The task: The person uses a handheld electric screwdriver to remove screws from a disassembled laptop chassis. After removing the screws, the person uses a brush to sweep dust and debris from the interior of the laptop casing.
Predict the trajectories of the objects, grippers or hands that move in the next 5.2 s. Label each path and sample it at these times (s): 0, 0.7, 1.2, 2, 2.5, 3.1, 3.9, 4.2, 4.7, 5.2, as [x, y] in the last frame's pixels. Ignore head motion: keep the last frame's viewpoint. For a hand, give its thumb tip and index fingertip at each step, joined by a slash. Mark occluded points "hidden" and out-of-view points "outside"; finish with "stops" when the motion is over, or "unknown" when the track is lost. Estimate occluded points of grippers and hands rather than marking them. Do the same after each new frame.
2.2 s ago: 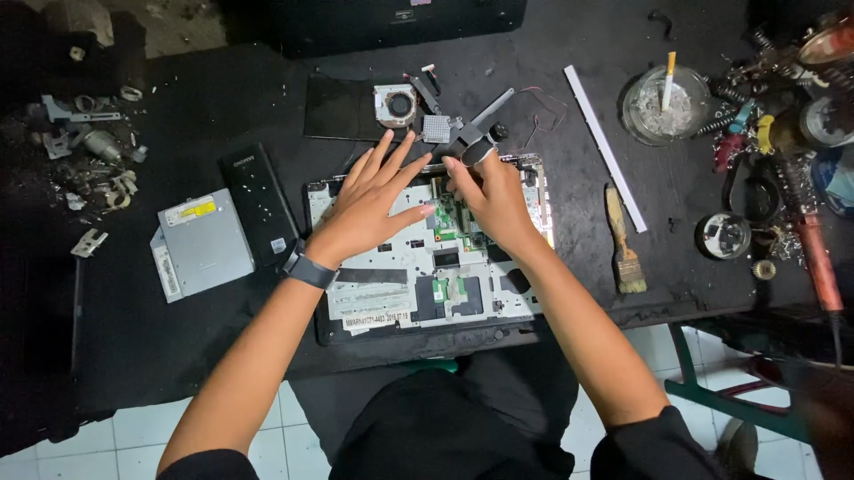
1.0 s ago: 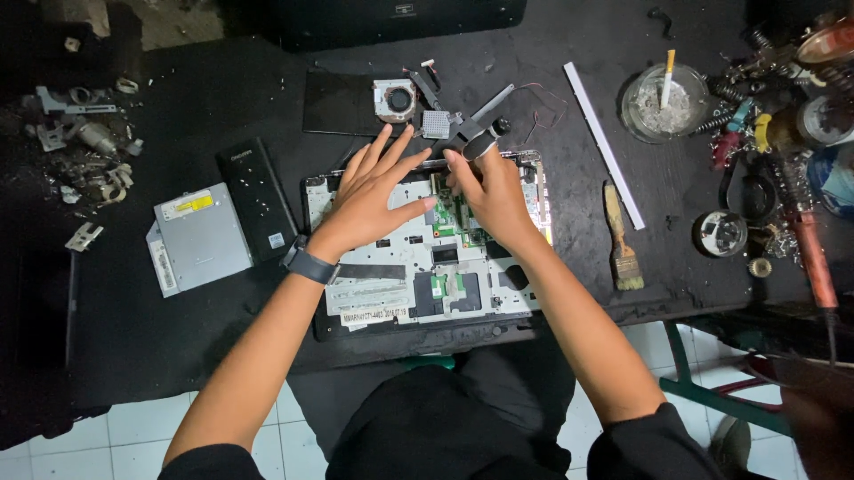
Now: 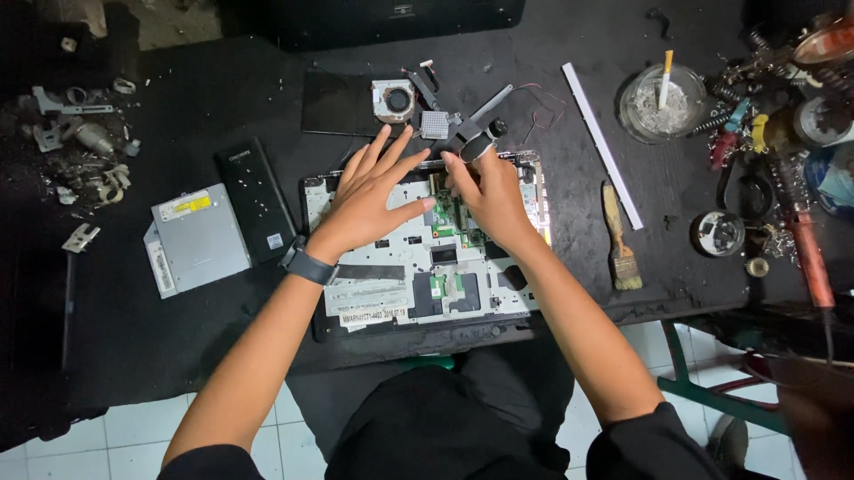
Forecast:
black and silver screwdriver: [479, 143] [477, 143] [480, 142] [477, 143] [479, 142] [483, 141] [682, 271] [683, 272] [585, 268] [597, 280]
laptop motherboard: [455, 209] [455, 209] [455, 209] [455, 209] [455, 209] [455, 209] [455, 209] [455, 209] [455, 209] [478, 194]
left hand: [431, 205]/[431, 155] [432, 205]/[430, 155] [432, 205]/[430, 154] [431, 205]/[430, 154] [431, 205]/[430, 155] [431, 205]/[430, 155] [442, 240]/[448, 186] [441, 240]/[447, 192] [446, 239]/[459, 190] [439, 239]/[441, 208]
right hand: [451, 162]/[454, 136] [451, 162]/[454, 141] [455, 158]/[456, 133] [452, 161]/[453, 138] [451, 158]/[454, 126] [454, 155]/[456, 124] [675, 234]/[670, 221] [669, 241]/[662, 230] [579, 257]/[574, 245] [575, 252]/[589, 256]

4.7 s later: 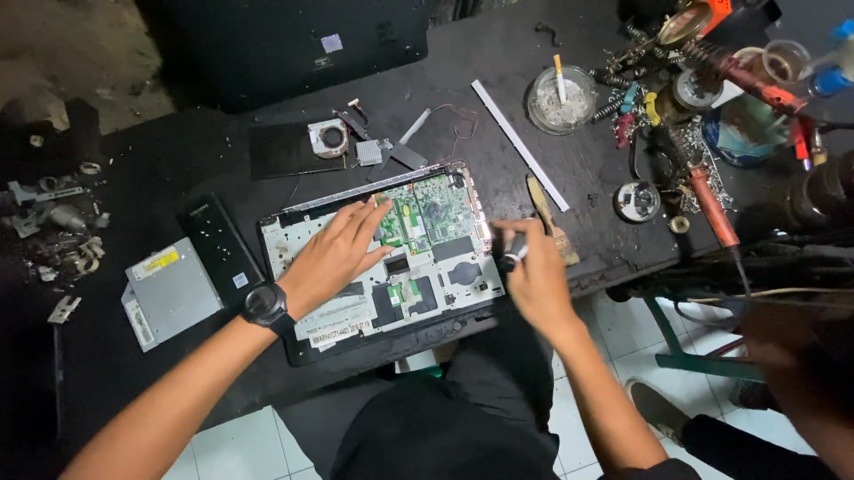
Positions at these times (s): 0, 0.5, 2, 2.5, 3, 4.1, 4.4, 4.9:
black and silver screwdriver: [514, 251] [515, 257] [512, 124] [498, 114] [487, 125] [473, 133] stops
laptop motherboard: [428, 213] [428, 207] [405, 128] stops
left hand: [390, 248]/[391, 203] [382, 249]/[378, 222] [374, 139]/[371, 124] [467, 283]/[461, 228] [471, 270]/[463, 220] stops
right hand: [507, 243]/[500, 233] [492, 236]/[505, 238] [489, 134]/[505, 99] [476, 121]/[511, 77] [467, 133]/[498, 93] [453, 146]/[484, 98] [458, 156]/[487, 110] [467, 148]/[492, 103]

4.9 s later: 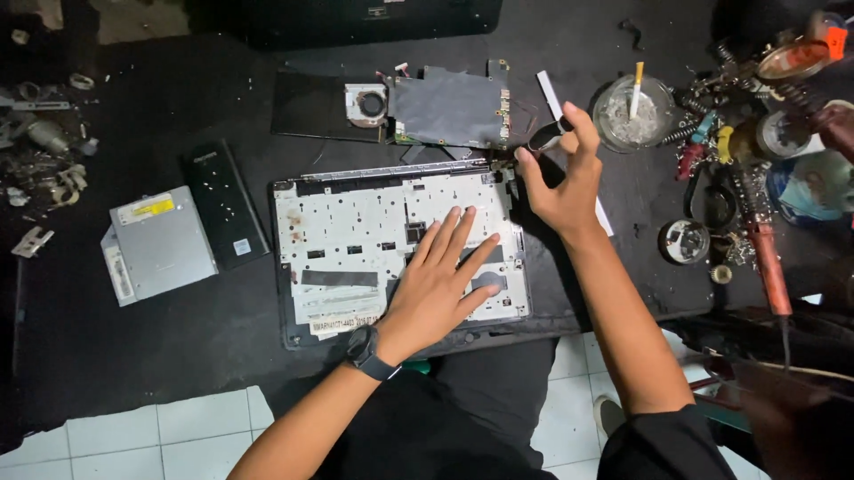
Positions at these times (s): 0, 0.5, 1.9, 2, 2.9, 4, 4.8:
black and silver screwdriver: [543, 137] [547, 137] [547, 137] [546, 139] [550, 136] [580, 130] [574, 126]
left hand: [498, 288]/[500, 236] [499, 288]/[499, 237] [499, 287]/[499, 238] [498, 287]/[500, 238] [500, 288]/[500, 237] [523, 190]/[516, 189] [284, 103]/[294, 93]
right hand: [524, 150]/[571, 107] [520, 148]/[574, 98] [516, 147]/[580, 98] [517, 151]/[573, 100] [520, 145]/[581, 94] [553, 143]/[610, 89] [542, 136]/[611, 84]

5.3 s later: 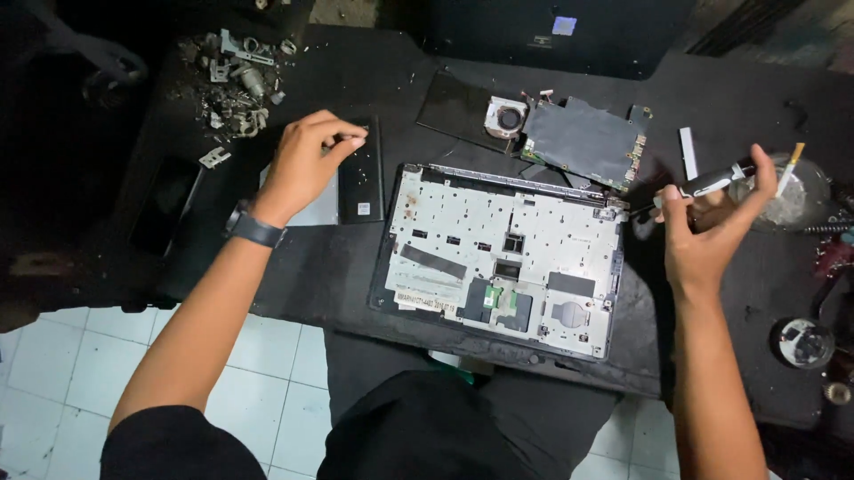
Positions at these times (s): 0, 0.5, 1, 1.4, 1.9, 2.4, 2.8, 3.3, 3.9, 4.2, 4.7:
black and silver screwdriver: [703, 185] [710, 182] [711, 184] [723, 183] [733, 181] [731, 179] [731, 180] [733, 181] [726, 179] [736, 179] [597, 161]
left hand: [359, 140]/[366, 136] [350, 135]/[362, 127] [360, 142]/[367, 137] [372, 129]/[377, 108] [607, 314]/[637, 248] [601, 317]/[630, 257] [603, 315]/[633, 253] [606, 311]/[635, 249] [606, 311]/[634, 249] [607, 313]/[635, 247] [462, 272]/[459, 213]
right hand: [672, 186]/[749, 150] [677, 185]/[753, 150] [675, 185]/[756, 149] [692, 182]/[769, 148] [704, 177]/[778, 149] [702, 177]/[774, 146] [701, 179]/[772, 148] [702, 179]/[777, 150] [700, 177]/[769, 144] [721, 169]/[796, 146] [557, 168]/[623, 126]

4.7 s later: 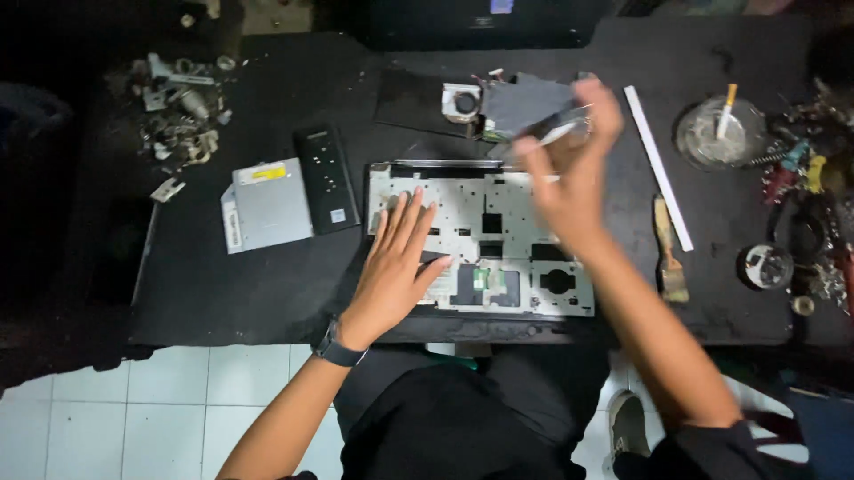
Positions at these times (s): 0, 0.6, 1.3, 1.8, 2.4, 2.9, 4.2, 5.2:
black and silver screwdriver: [560, 128] [394, 124] [374, 145] [376, 147] [384, 142] [386, 136] [389, 129] [428, 111]
left hand: [449, 259]/[436, 203] [441, 253]/[425, 214] [442, 255]/[424, 220] [440, 254]/[423, 220] [440, 255]/[425, 219] [441, 254]/[424, 221] [441, 254]/[425, 218] [391, 164]/[382, 167]
right hand: [524, 142]/[579, 91] [382, 141]/[396, 91] [366, 163]/[359, 121] [368, 166]/[366, 117] [372, 159]/[375, 113] [379, 156]/[387, 103] [386, 150]/[396, 96] [412, 125]/[446, 70]

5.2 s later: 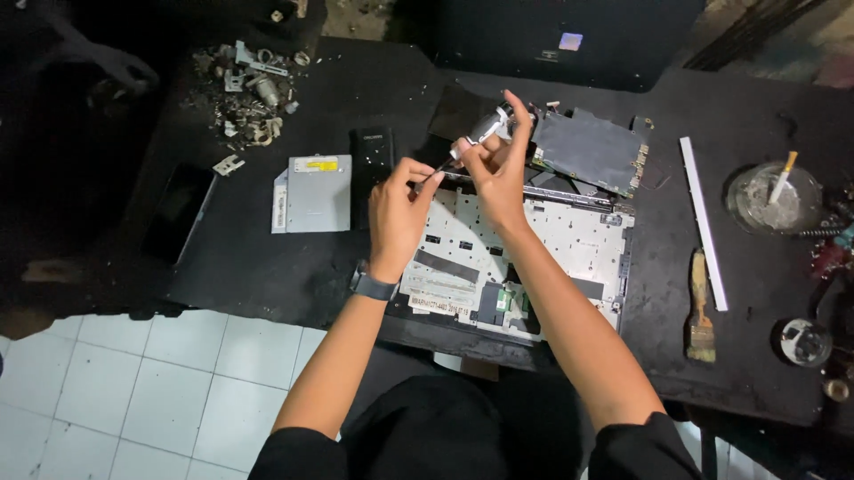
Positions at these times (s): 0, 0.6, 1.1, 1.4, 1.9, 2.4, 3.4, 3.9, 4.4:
black and silver screwdriver: [483, 131] [484, 131] [480, 131] [479, 130] [483, 132] [631, 140] [585, 330] [628, 343] [697, 299]
laptop chassis with metal keyboard plate: [512, 263] [512, 263] [512, 263] [512, 263] [512, 263] [510, 265] [498, 284] [496, 299] [490, 304]
left hand: [439, 175]/[430, 176] [357, 145]/[356, 140] [366, 147]/[368, 141] [366, 147]/[369, 140] [381, 154]/[386, 145] [501, 302]/[514, 262] [499, 330]/[517, 281] [488, 328]/[505, 301] [576, 281]/[595, 262]
right hand: [465, 142]/[508, 95] [463, 141]/[508, 93] [460, 142]/[503, 93] [460, 141]/[501, 94] [464, 135]/[507, 93] [613, 159]/[637, 112] [569, 336]/[599, 311] [613, 342]/[622, 316] [688, 298]/[709, 292]

